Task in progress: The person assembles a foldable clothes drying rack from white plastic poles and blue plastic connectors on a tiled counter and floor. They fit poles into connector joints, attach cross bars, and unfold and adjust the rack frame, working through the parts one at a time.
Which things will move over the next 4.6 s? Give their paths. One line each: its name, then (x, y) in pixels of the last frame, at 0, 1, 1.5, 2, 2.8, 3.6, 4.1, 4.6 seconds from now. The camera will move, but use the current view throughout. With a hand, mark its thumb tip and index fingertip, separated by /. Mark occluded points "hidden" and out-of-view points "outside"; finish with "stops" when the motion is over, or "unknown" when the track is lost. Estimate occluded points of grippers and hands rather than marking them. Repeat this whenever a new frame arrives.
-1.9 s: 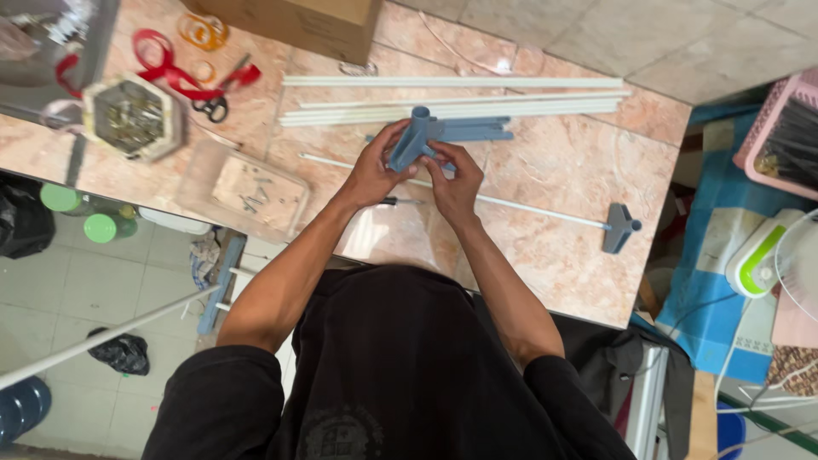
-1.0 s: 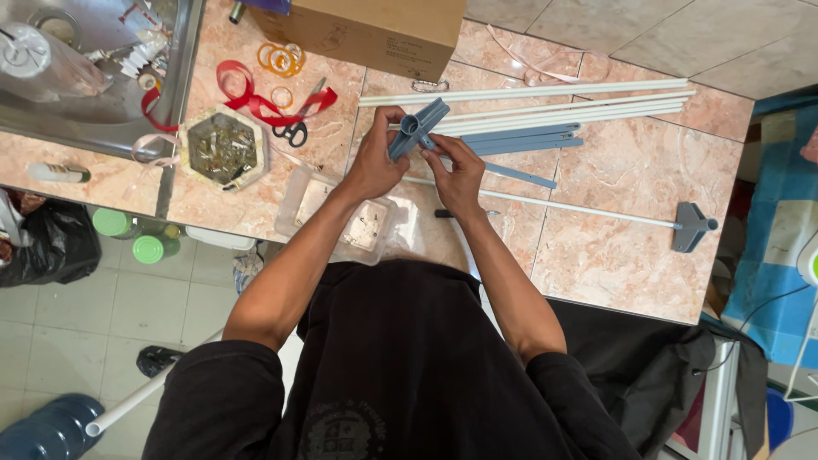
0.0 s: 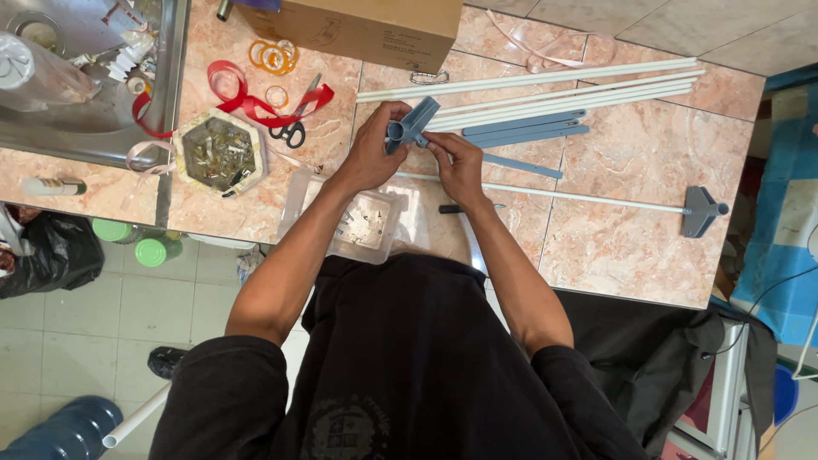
blue triangular plastic connector: (412, 125) (385, 125) (371, 134) (373, 137) (381, 143) (380, 146) stops
left hand: (405, 147)/(407, 111) (383, 143)/(371, 123) (372, 156)/(359, 133) (378, 159)/(360, 137) (389, 171)/(373, 139) (389, 166)/(371, 140) (389, 169)/(372, 139) (377, 156)/(361, 113)
right hand: (429, 145)/(424, 133) (402, 178)/(405, 162) (409, 161)/(407, 153) (410, 159)/(408, 151) (407, 163)/(401, 153) (408, 164)/(402, 155) (406, 165)/(401, 156) (403, 162)/(399, 146)

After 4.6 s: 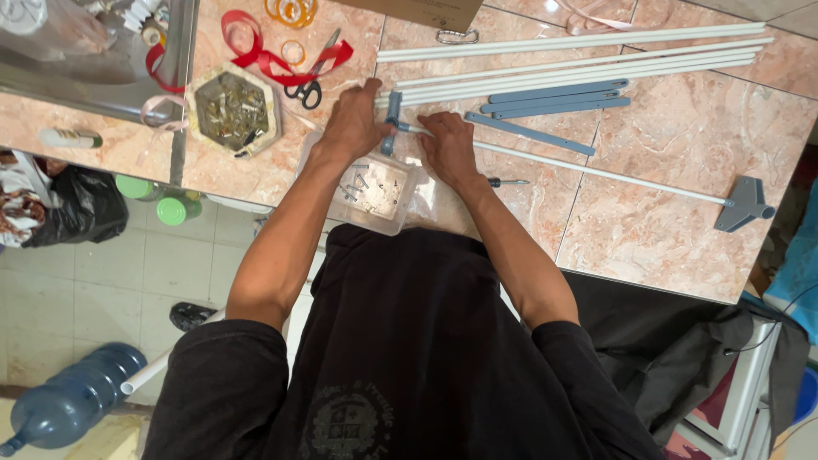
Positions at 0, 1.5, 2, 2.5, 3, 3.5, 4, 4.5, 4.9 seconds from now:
left hand: (394, 132)/(378, 84) (405, 128)/(404, 128) (427, 108)/(423, 106) (401, 118)/(401, 106) (405, 124)/(405, 113) (405, 121)/(405, 117) (405, 125)/(405, 120) (400, 128)/(401, 123) (398, 126)/(398, 123)
right hand: (423, 137)/(419, 120) (413, 138)/(413, 124) (426, 114)/(428, 100) (418, 125)/(418, 117) (416, 135)/(414, 129) (417, 134)/(414, 129) (415, 135)/(415, 134) (416, 133)/(414, 134) (416, 135)/(412, 128)

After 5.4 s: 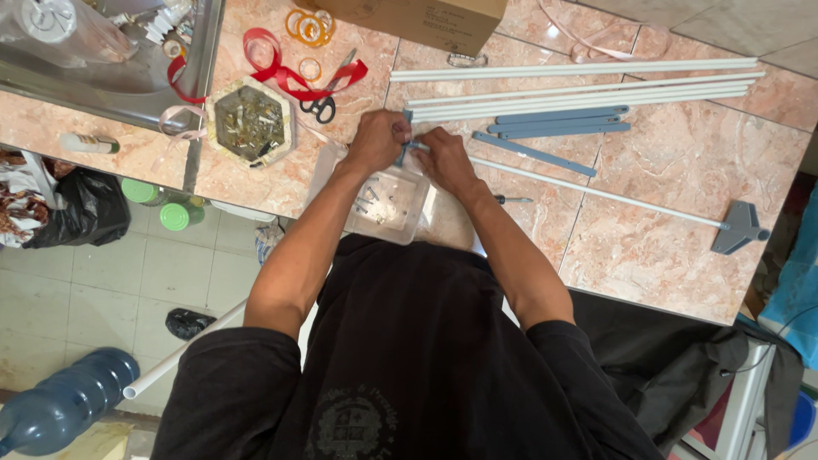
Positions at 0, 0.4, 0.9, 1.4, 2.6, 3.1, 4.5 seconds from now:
blue triangular plastic connector: (405, 137) (404, 138) (423, 124) (423, 124) (432, 119) (434, 114) hidden
white pole with blue end connector: (567, 184) (571, 192) (571, 192) (580, 189) stops
small black-handled screwdriver: (505, 199) (487, 181) (464, 157) (435, 131) (435, 129) hidden hidden
left hand: (403, 134)/(406, 130) (402, 137)/(401, 131) (463, 163)/(456, 143) (428, 135)/(421, 127) (429, 135)/(419, 129) (432, 134)/(425, 126) (432, 126)/(427, 127)
right hand: (416, 154)/(419, 143) (468, 200)/(473, 181) (459, 170)/(459, 156) (427, 157)/(432, 131) (428, 144)/(426, 137) stops

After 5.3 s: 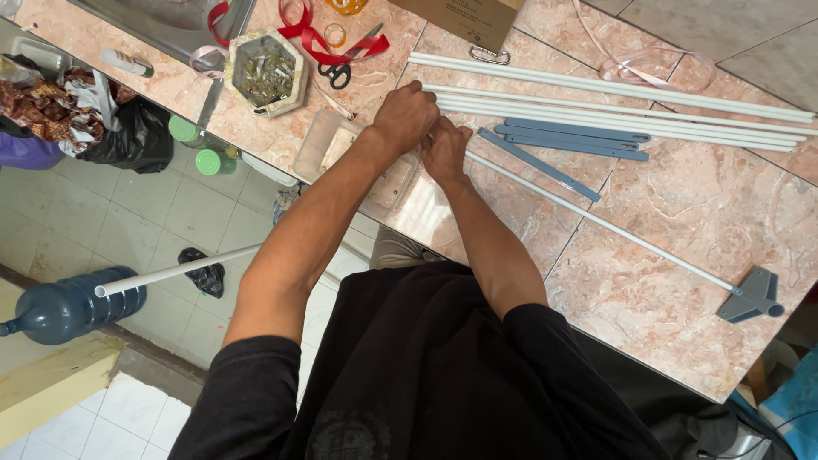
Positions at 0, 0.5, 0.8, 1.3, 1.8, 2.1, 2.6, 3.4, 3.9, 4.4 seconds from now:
blue triangular plastic connector: hidden hidden hidden hidden hidden (417, 98) (414, 104) (408, 115) (400, 128) (396, 134)
white pole with blue end connector: (583, 212) (582, 210) (584, 211) (583, 211) (583, 211) (582, 211) (580, 215) (565, 218) (561, 226) (561, 227)
small black-handled screwdriver: hidden hidden hidden hidden hidden hidden hidden (391, 116) (378, 109) (376, 97)
left hand: (420, 123)/(420, 116) (419, 127)/(419, 120) (417, 123)/(418, 110) (418, 123)/(420, 117) (414, 128)/(416, 123) (417, 133)/(413, 126) (411, 130)/(413, 122) (400, 116)/(390, 107) (388, 114)/(377, 108) (370, 110)/(370, 94)
right hand: (425, 139)/(422, 133) (425, 139)/(422, 133) (425, 140)/(421, 134) (424, 138)/(421, 132) (425, 138)/(423, 134) (426, 140)/(423, 136) (421, 139)/(420, 129) (411, 137)/(410, 129) (412, 147)/(409, 136) (433, 165)/(436, 158)

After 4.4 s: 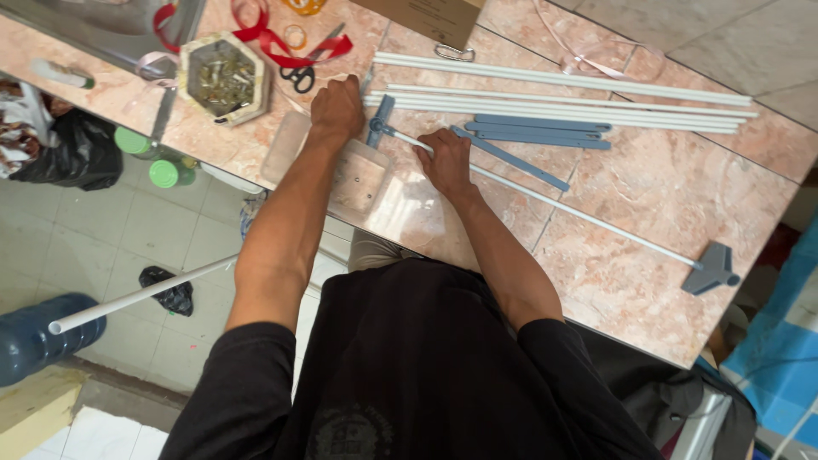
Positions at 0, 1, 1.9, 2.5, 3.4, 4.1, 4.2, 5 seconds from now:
blue triangular plastic connector: (380, 123) (380, 126) (389, 100) (354, 102) (212, 131) (16, 372) outside outside
white pole with blue end connector: (542, 197) (546, 197) (560, 200) (530, 212) (425, 190) (280, 254) (255, 283) (216, 306)
small black-handled screwdriver: (364, 82) (353, 137) (363, 99) stops
left hand: (353, 100)/(351, 86) (354, 111)/(350, 92) (388, 77)/(393, 80) (307, 95)/(314, 100) (271, 137)/(286, 138) (185, 289)/(177, 282) (191, 314)/(186, 309) (152, 356)/(155, 352)
right hand: (418, 151)/(420, 144) (422, 151)/(424, 145) (438, 137)/(445, 131) (405, 144)/(414, 134) (413, 189)/(425, 191) (291, 260)/(300, 252) (259, 290)/(271, 279) (208, 318)/(222, 307)

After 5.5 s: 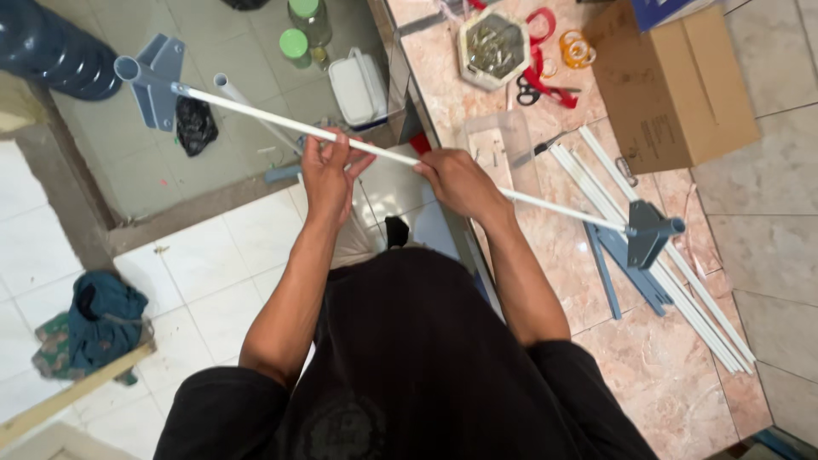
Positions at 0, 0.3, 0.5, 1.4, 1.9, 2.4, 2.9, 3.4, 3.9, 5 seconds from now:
blue triangular plastic connector: (156, 82) outside outside outside outside outside outside outside outside outside
white pole with blue end connector: (409, 161) (419, 122) (429, 111) (398, 158) (385, 202) (369, 197) (383, 185) (382, 190) (375, 186) (379, 200)
left hand: (343, 144)/(341, 140) (361, 85)/(361, 82) (375, 59)/(378, 56) (384, 75)/(392, 88) (370, 115)/(377, 125) (366, 149)/(372, 150) (373, 134)/(377, 139) (382, 144)/(387, 146) (377, 137)/(380, 138) (382, 149)/(387, 153)
right hand: (415, 173)/(422, 175) (426, 134)/(430, 135) (429, 118)/(434, 119) (389, 155)/(397, 152) (387, 247)/(391, 224) (371, 238)/(377, 218) (440, 408)/(445, 408) (432, 403)/(420, 383) (434, 387)/(444, 402) (443, 431)/(442, 430)

